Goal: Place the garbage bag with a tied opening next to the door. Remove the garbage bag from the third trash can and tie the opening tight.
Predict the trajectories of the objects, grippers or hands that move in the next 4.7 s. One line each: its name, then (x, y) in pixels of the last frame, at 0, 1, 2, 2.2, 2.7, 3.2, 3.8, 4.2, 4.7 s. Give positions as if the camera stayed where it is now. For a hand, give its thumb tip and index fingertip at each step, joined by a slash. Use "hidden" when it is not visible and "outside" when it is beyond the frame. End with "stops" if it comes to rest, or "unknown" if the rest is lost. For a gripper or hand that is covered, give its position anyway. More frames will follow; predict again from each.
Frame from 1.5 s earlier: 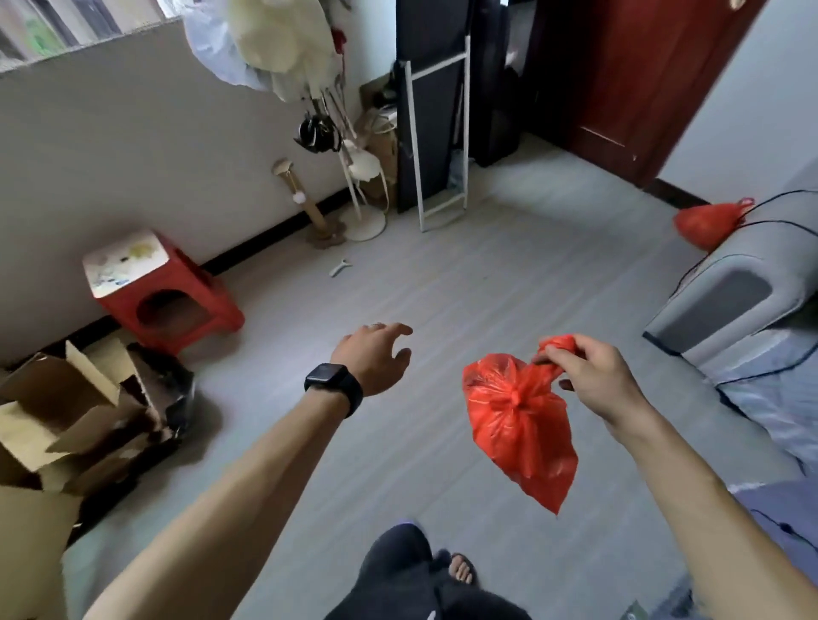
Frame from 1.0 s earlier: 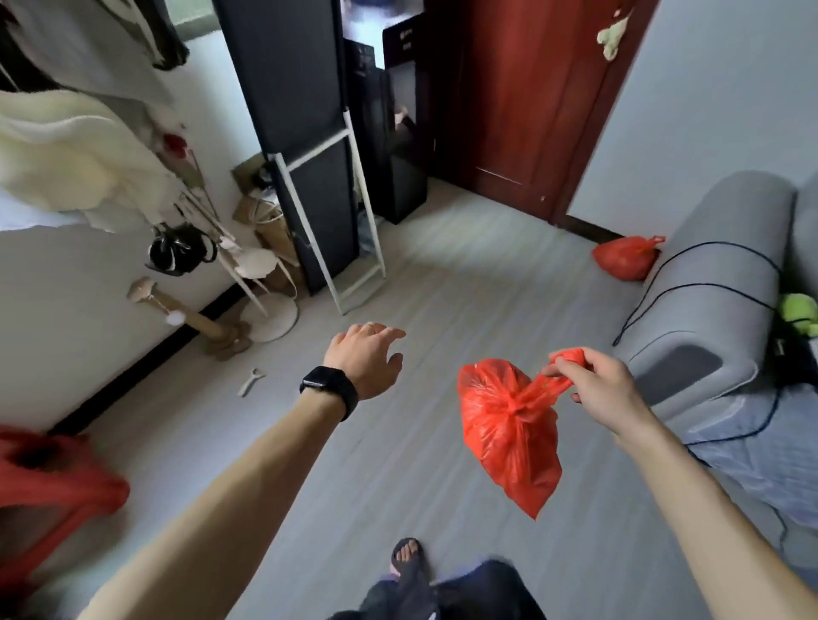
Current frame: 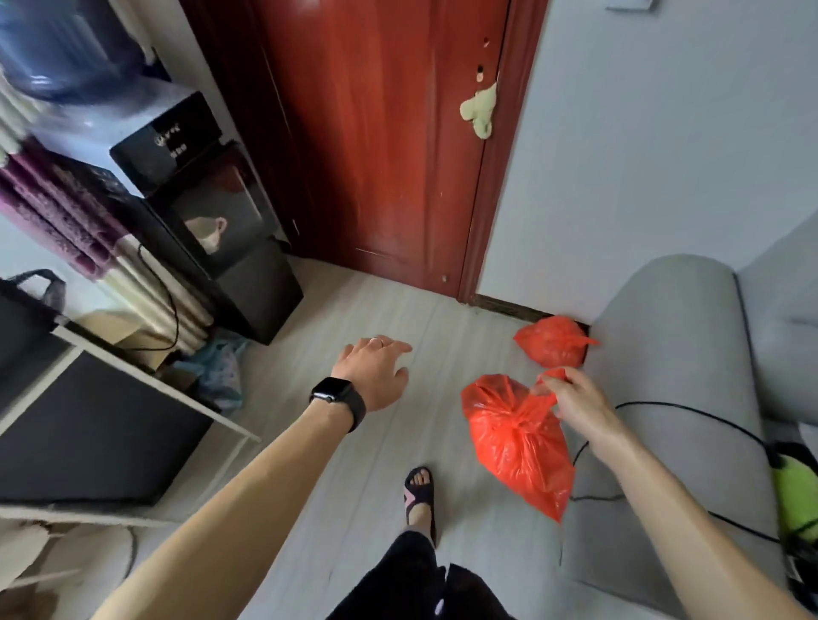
red plastic garbage bag: (518, 438) (492, 278) (498, 286) (498, 286) hidden hidden hidden hidden hidden
left hand: (405, 368)/(410, 345) (469, 215)/(471, 191) (465, 228)/(468, 213) (446, 204)/(444, 194) (302, 298)/(277, 283) outside unknown
right hand: (540, 379)/(533, 388) (506, 268)/(504, 273) (501, 243)/(499, 249) (482, 193)/(478, 194) (324, 214)/(311, 220) outside unknown

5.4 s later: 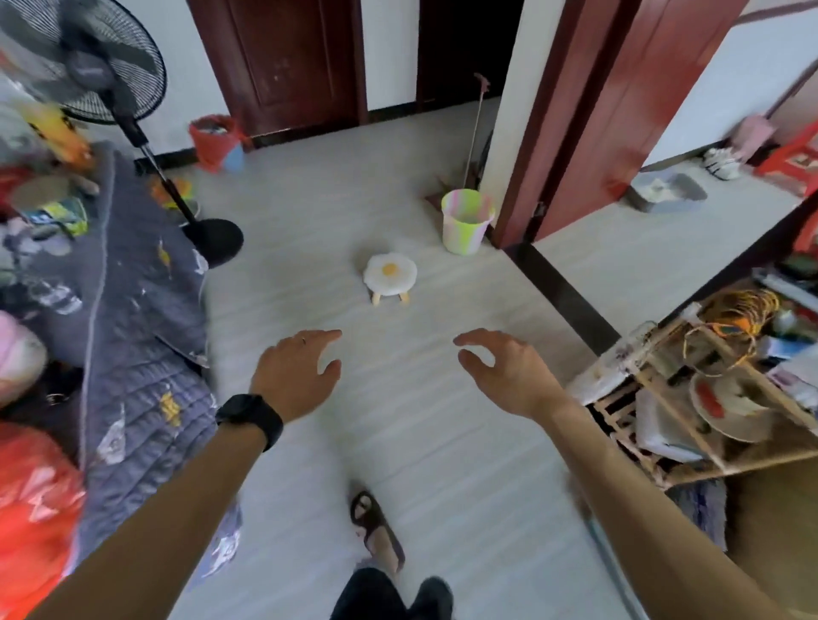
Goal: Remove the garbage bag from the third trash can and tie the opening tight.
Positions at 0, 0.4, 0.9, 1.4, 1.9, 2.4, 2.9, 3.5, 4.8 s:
left hand: (335, 361)/(337, 330) (291, 206)/(293, 189) (268, 110)/(269, 101) (243, 50)/(244, 45) (225, 22)/(223, 20) (185, 11)/(182, 10) (159, 5)/(159, 7) (160, 14)/(165, 19) (209, 128)/(215, 125)
right hand: (463, 352)/(452, 340) (365, 191)/(361, 187) (327, 101)/(323, 103) (285, 36)/(284, 40) (260, 6)/(259, 11) outside outside/(199, 0) (189, 4)/(190, 10) (236, 119)/(240, 131)

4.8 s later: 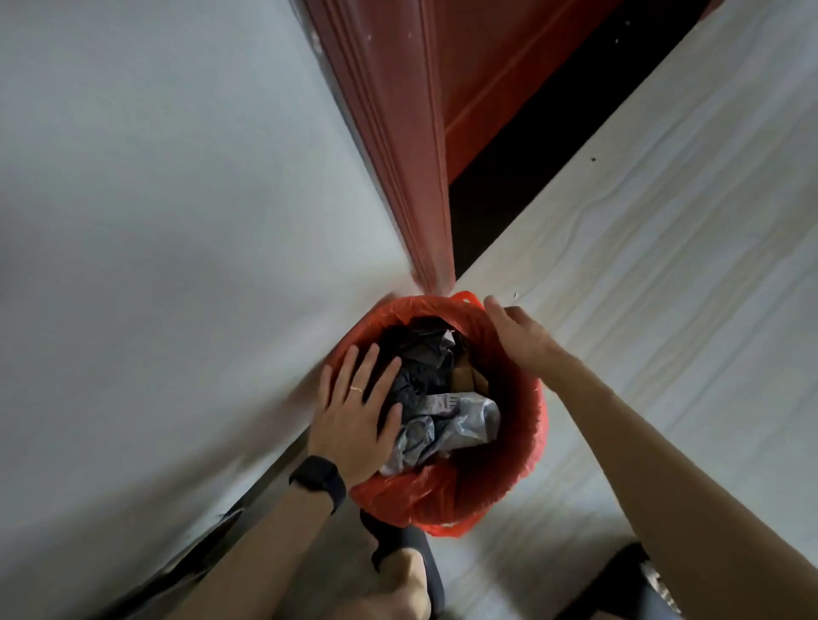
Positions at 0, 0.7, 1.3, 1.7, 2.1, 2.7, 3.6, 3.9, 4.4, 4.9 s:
red plastic garbage bag: (441, 409) (439, 409) (430, 433) (432, 429) (428, 446) (412, 516) (415, 580) (404, 609) outside outside
left hand: (399, 407)/(395, 360) (404, 406)/(398, 360) (352, 430)/(322, 394) (337, 440)/(379, 434) (348, 449)/(374, 461) (366, 447)/(361, 440) (371, 413)/(359, 376) (327, 412)/(357, 394) (374, 327)/(455, 382) outside
right hand: (485, 299)/(491, 321) (471, 298)/(454, 282) (413, 518)/(450, 475) (401, 530)/(450, 470) (403, 521)/(451, 477) (411, 500)/(424, 508) (508, 383)/(474, 375) (581, 355)/(522, 334) unknown

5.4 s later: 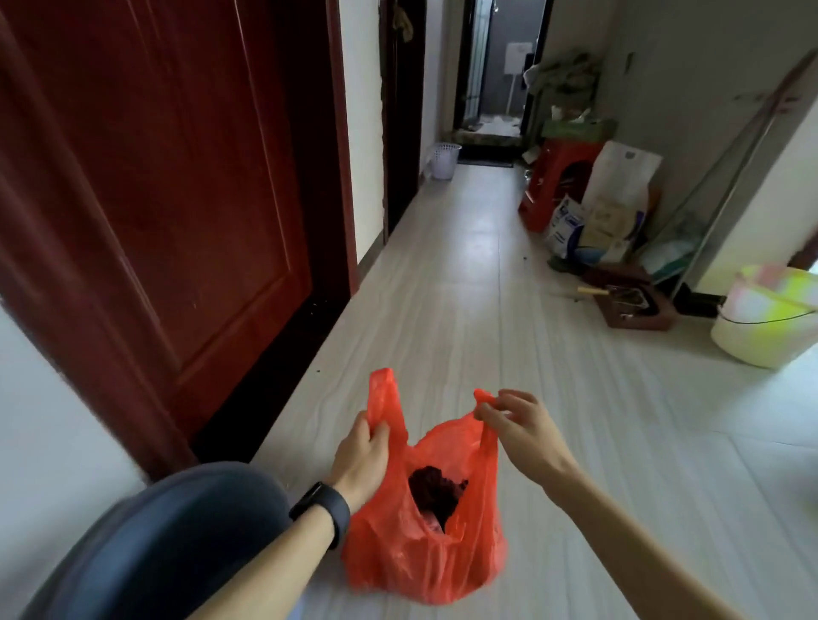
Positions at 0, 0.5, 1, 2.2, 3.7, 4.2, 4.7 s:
red plastic garbage bag: (428, 514) (429, 537) (428, 529) (428, 558) (428, 582) (431, 584) (435, 572)
left hand: (383, 418)/(384, 421) (482, 473)/(470, 448) (462, 462)/(468, 456) (410, 481)/(420, 485) (400, 489)/(409, 522) (425, 481)/(436, 498) (440, 515)/(456, 503)
right hand: (481, 408)/(472, 415) (469, 395)/(462, 408) (443, 488)/(438, 465) (467, 484)/(462, 491) (475, 484)/(453, 487) (469, 514)/(458, 514) (448, 484)/(432, 512)

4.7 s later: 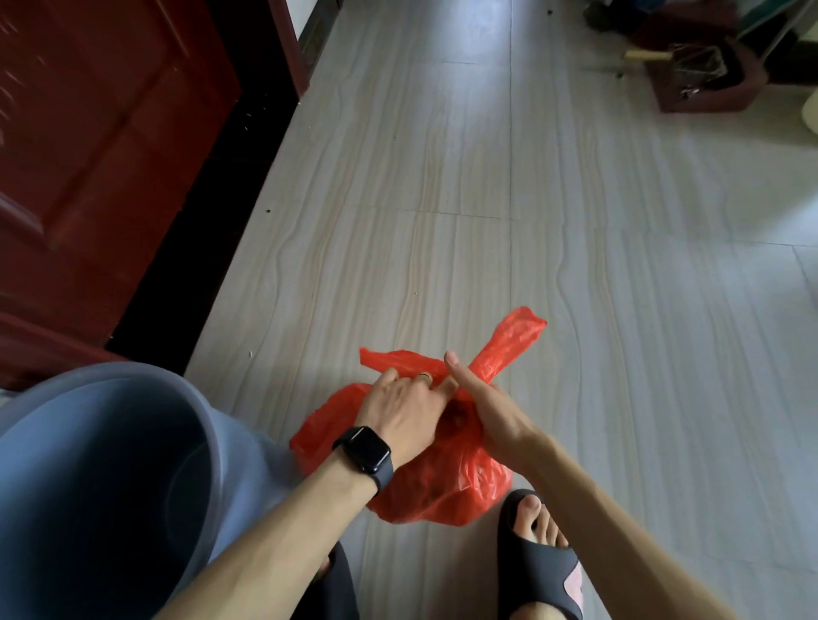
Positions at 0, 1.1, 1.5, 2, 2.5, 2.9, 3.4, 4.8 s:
red plastic garbage bag: (428, 460) (429, 477) (434, 475) (438, 466) (427, 440) (431, 469) (440, 448) (463, 441)
left hand: (432, 392)/(454, 373) (460, 362)/(462, 433) (444, 350)/(442, 331) (405, 359)/(410, 353) (335, 415)/(340, 393) (339, 407)/(346, 394) (370, 388)/(349, 374) (370, 417)/(383, 417)
right hand: (442, 359)/(421, 389) (472, 388)/(481, 382) (461, 385)/(469, 375) (464, 364)/(445, 377) (563, 412)/(543, 426) (581, 440)/(567, 457) (593, 394)/(545, 410) (531, 399)/(518, 399)

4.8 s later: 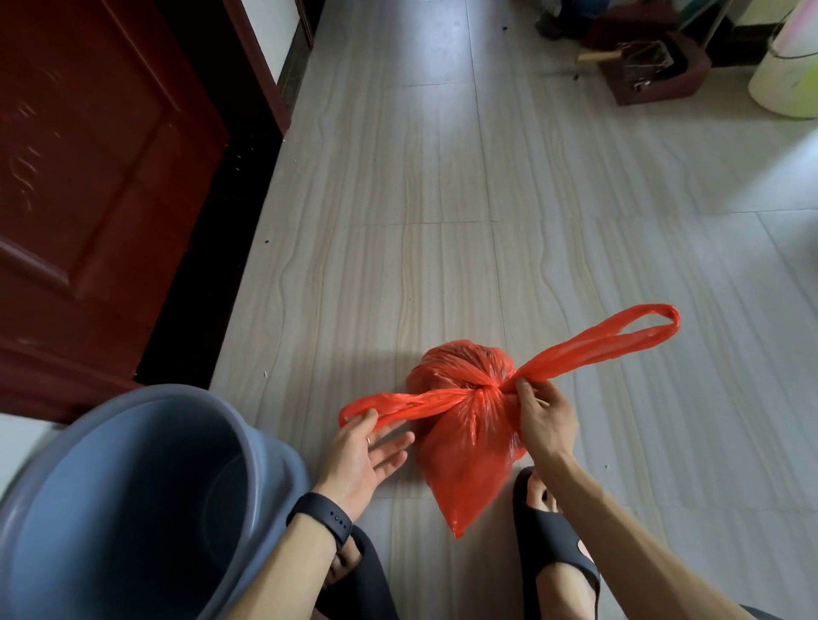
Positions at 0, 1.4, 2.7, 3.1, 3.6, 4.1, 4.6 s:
red plastic garbage bag: (467, 422) (449, 422) (443, 449) (444, 449) (427, 452) (445, 444) (463, 450)
left hand: (380, 409)/(392, 409) (399, 351)/(425, 368) (467, 396)/(467, 389) (477, 409)/(472, 393) (465, 401)/(453, 403) (484, 384)/(480, 383) (485, 384)/(485, 386)
right hand: (523, 377)/(513, 379) (490, 368)/(478, 381) (474, 403)/(465, 410) (487, 378)/(484, 395) (474, 399)/(479, 410) (482, 394)/(486, 383) (485, 376)/(489, 386)

